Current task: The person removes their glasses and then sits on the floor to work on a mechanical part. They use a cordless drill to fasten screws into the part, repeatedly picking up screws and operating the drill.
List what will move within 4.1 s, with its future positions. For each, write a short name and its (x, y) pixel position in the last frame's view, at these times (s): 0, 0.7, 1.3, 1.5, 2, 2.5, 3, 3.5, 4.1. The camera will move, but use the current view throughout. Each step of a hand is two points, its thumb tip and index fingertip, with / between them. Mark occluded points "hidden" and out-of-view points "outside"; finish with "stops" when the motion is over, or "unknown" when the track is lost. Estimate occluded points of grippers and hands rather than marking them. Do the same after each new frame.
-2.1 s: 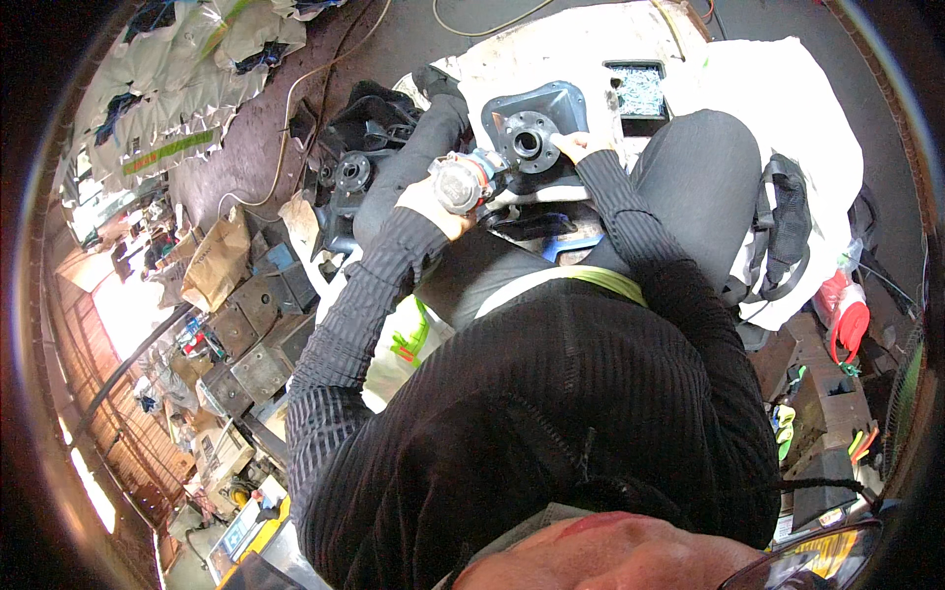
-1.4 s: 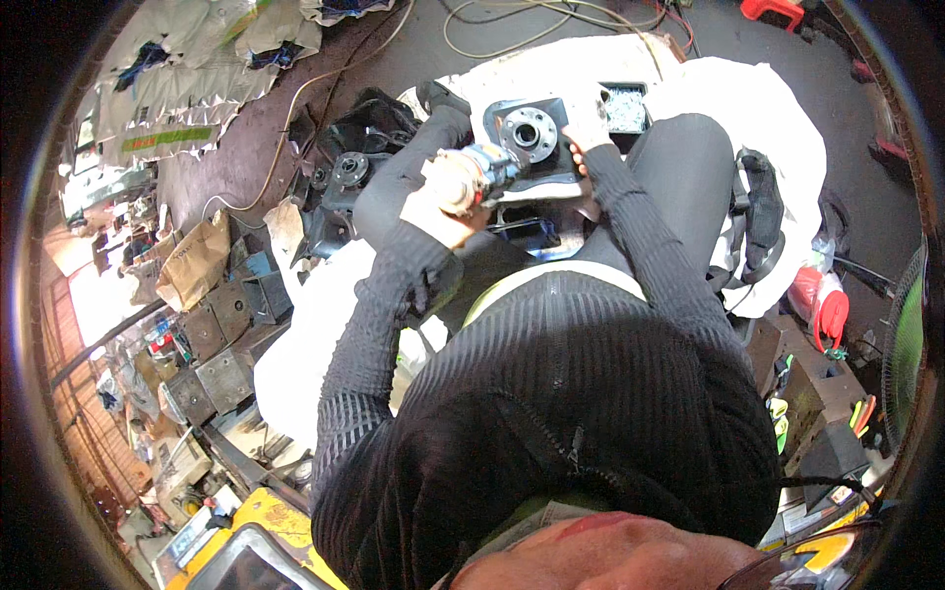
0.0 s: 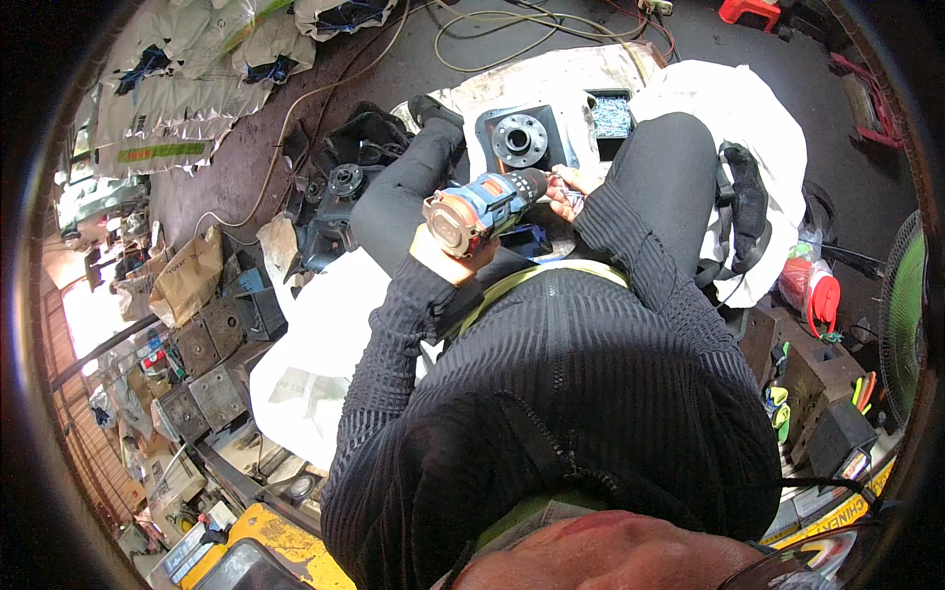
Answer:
blue and red cordless drill: (477, 209) (487, 205) (470, 181) (478, 183) (474, 190) (480, 189) (489, 159) stops
handful of silver screws: (571, 198) (564, 195) (562, 186) (558, 190) (556, 190) (552, 189) hidden hidden hidden
left hand: (492, 242)/(492, 205) (506, 235)/(507, 195) (477, 216)/(478, 182) (484, 217)/(478, 186) (476, 217)/(480, 187) (485, 223)/(483, 196) (488, 187)/(482, 161) (493, 181)/(489, 166) (491, 188)/(485, 158)
right hand: (563, 167)/(553, 173) (553, 169)/(543, 176) (553, 162)/(544, 168) (549, 161)/(542, 169) (548, 165)/(543, 173) (548, 163)/(537, 172) (557, 147)/(553, 154) (534, 141)/(538, 153) (536, 135)/(541, 148)

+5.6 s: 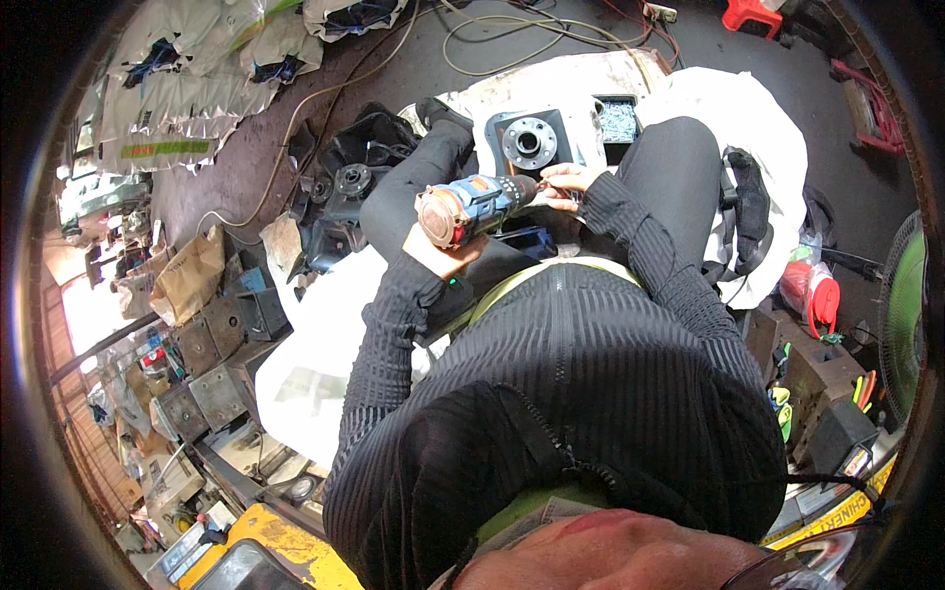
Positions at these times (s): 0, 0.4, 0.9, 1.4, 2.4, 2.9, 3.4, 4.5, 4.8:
blue and red cordless drill: (468, 208) (465, 207) (465, 208) (462, 190) (482, 130) (484, 138) (488, 126) (488, 276) (488, 276)
black plastic horn with attached flange: (529, 147) (529, 147) (529, 147) (529, 147) (527, 150) (520, 156) (520, 156) (303, 186) (314, 227)
left hand: (478, 245)/(472, 207) (478, 245)/(472, 209) (467, 248)/(467, 224) (479, 228)/(472, 201) (490, 164)/(491, 127) (489, 164)/(487, 144) (494, 145)/(499, 132) (308, 209)/(317, 210) (296, 224)/(288, 227)
right hand: (555, 179)/(547, 176) (556, 181)/(550, 176) (555, 185)/(547, 182) (555, 165)/(545, 166) (537, 151)/(542, 158) (534, 157)/(538, 164) (537, 155)/(542, 163) (520, 110)/(499, 120) (578, 130)/(555, 124)

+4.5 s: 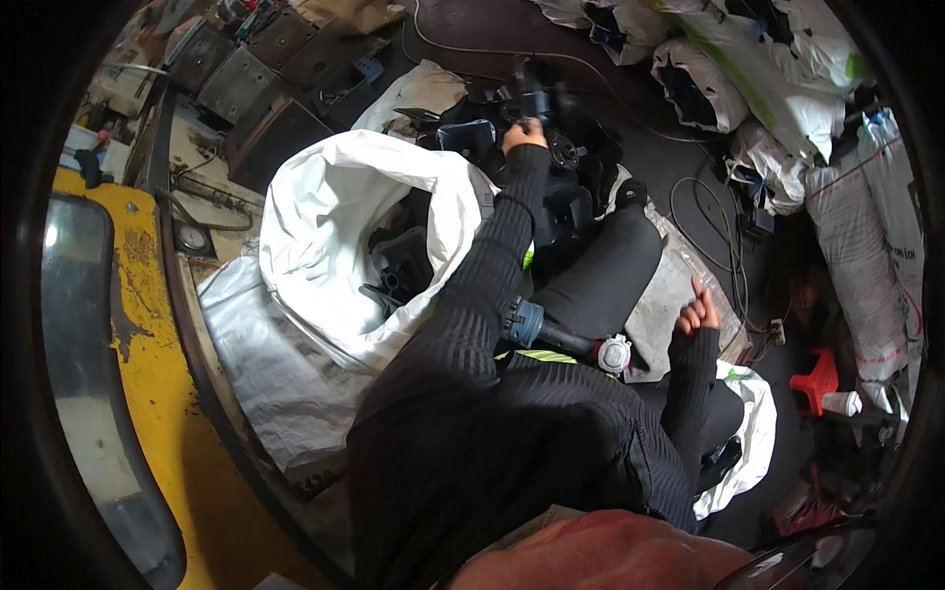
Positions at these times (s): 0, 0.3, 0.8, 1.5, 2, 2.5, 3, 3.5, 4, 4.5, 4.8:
black plastic horn with attached flange: (534, 100) (481, 118) stops
black square plastic horn: (402, 268) (402, 268) (414, 244) (448, 197) (661, 298) (672, 310) (678, 318) (687, 328) (683, 317) stops
round black flange with holes: hidden hidden hidden hidden hidden hidden hidden hidden (634, 534) (682, 305) (693, 288)
handful of silver screws: hidden hidden hidden (696, 379) (692, 415) hidden hidden hidden hidden hidden hidden
left hand: (555, 129)/(548, 135) (565, 132)/(548, 119) (419, 240)/(396, 222) (346, 161)/(348, 130) (654, 261)/(647, 238) (649, 257)/(654, 238) (644, 262)/(654, 246) (644, 270)/(654, 252) (644, 276)/(651, 266) (675, 289)/(667, 289) (677, 276)/(683, 270)
right hand: (712, 293)/(696, 279) (706, 336)/(700, 316) (704, 320)/(696, 301) (710, 369)/(706, 351) (706, 408)/(705, 390) (611, 511)/(604, 509) (597, 470)/(589, 478) (600, 469)/(597, 480) (630, 548)/(627, 553) (689, 322)/(681, 326) (692, 309)/(695, 303)

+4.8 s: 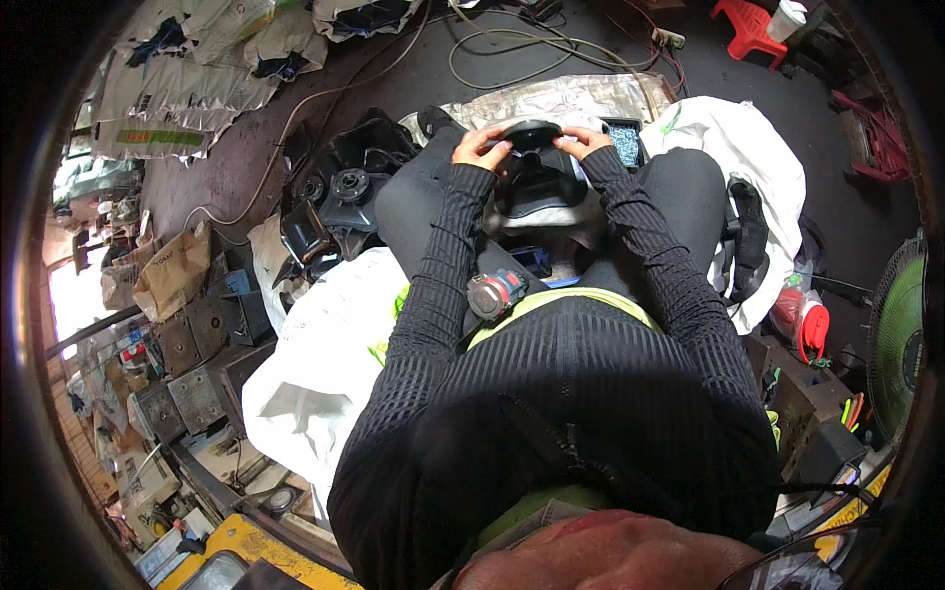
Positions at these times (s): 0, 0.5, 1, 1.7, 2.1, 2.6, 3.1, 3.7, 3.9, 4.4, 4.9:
blue and red cordless drill: (493, 294) (493, 294) (493, 293) (438, 263) (439, 255) (476, 256) (482, 263) (479, 274) (507, 296) (456, 240) (446, 163)
round black flange with holes: (532, 134) (531, 160) (533, 160) (529, 158) (527, 156) (535, 159) (535, 159) (535, 159) (535, 159) (535, 159) (528, 164)
left hand: (506, 148)/(505, 136) (507, 183)/(510, 162) (475, 331)/(470, 292) (459, 296)/(440, 255) (455, 289)/(449, 253) (487, 291)/(494, 247) (494, 294)/(501, 248) (496, 291)/(504, 245) (501, 311)/(503, 251) (476, 262)/(486, 233) (463, 197)/(465, 161)
right hand: (557, 145)/(557, 134) (554, 162)/(558, 166) (553, 174)/(562, 180) (548, 171)/(548, 182) (545, 171)/(546, 181) (591, 194)/(558, 191) (578, 215)/(557, 185) (564, 208)/(548, 184) (562, 212)/(546, 192) (569, 192)/(553, 186) (551, 158)/(556, 168)

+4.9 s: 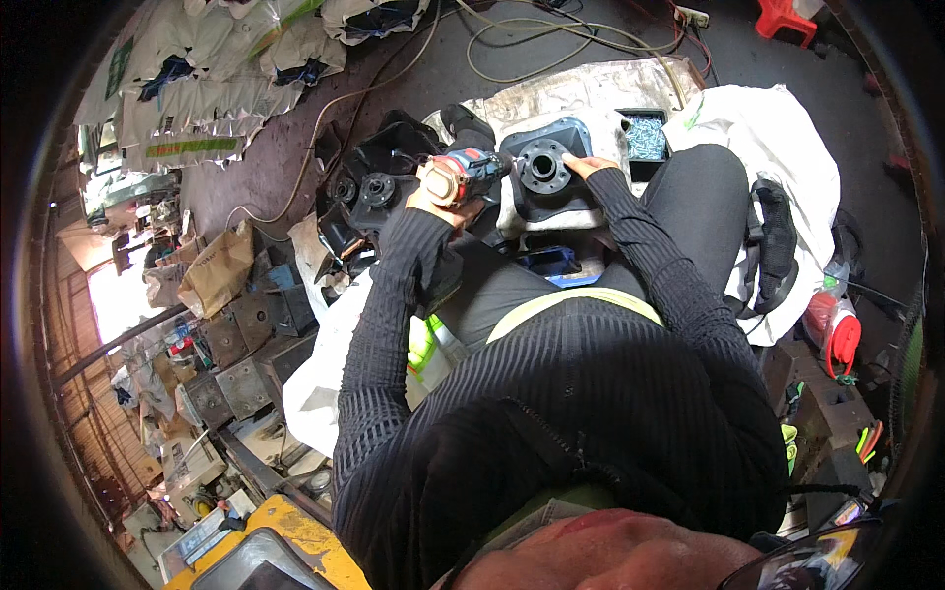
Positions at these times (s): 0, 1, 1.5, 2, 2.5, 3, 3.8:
blue and red cordless drill: (459, 174) (466, 153) (457, 153) (462, 153) (462, 155) (480, 158) (476, 235)
left hand: (477, 209)/(477, 172) (487, 190)/(487, 158) (470, 187)/(475, 150) (475, 189)/(476, 156) (467, 182)/(480, 150) (494, 170)/(503, 152) (498, 264)/(490, 222)
right hand: (567, 159)/(575, 167) (555, 157)/(559, 166) (548, 156)/(555, 166) (546, 157)/(554, 167) (553, 162)/(561, 172) (561, 167)/(570, 174) (598, 176)/(588, 174)

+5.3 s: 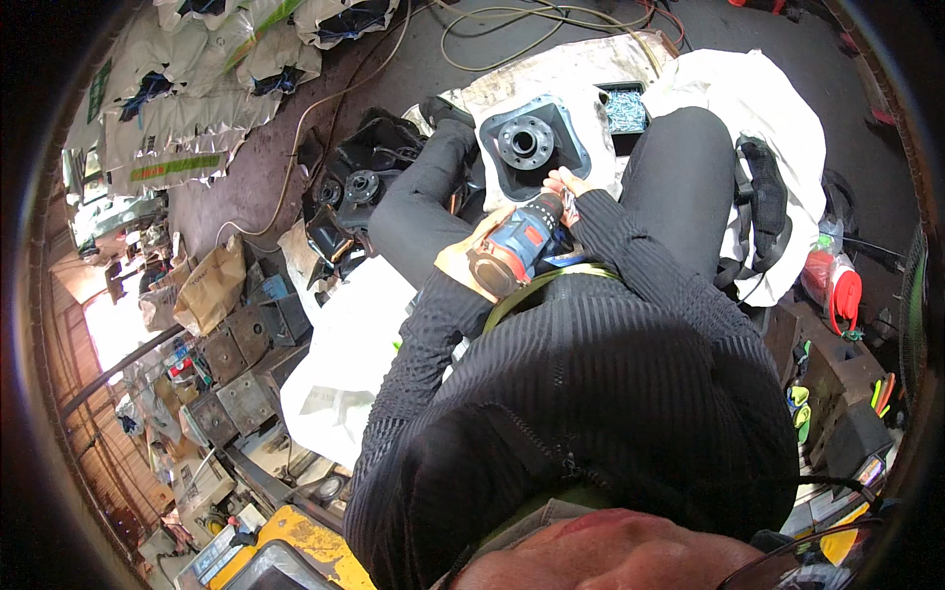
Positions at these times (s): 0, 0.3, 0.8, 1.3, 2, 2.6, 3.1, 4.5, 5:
blue and red cordless drill: (515, 245) (477, 208) (482, 170) (497, 146) (498, 157) (495, 157) (491, 219) (461, 219) (457, 193)
handful of silver screws: (569, 204) hidden hidden hidden hidden hidden (577, 181) (544, 183) hidden
left hand: (502, 231)/(507, 220) (501, 238)/(479, 201) (485, 195)/(486, 174) (495, 176)/(497, 153) (487, 183)/(488, 167) (493, 187)/(492, 162) (511, 253)/(513, 213) (479, 232)/(480, 202) (466, 212)/(469, 189)
right hand: (563, 166)/(549, 173) (570, 167)/(553, 175) (553, 141)/(554, 155) (548, 151)/(554, 160) (543, 151)/(551, 162) (541, 145)/(553, 158) (573, 153)/(555, 144) (546, 190)/(534, 166) (565, 151)/(559, 150)

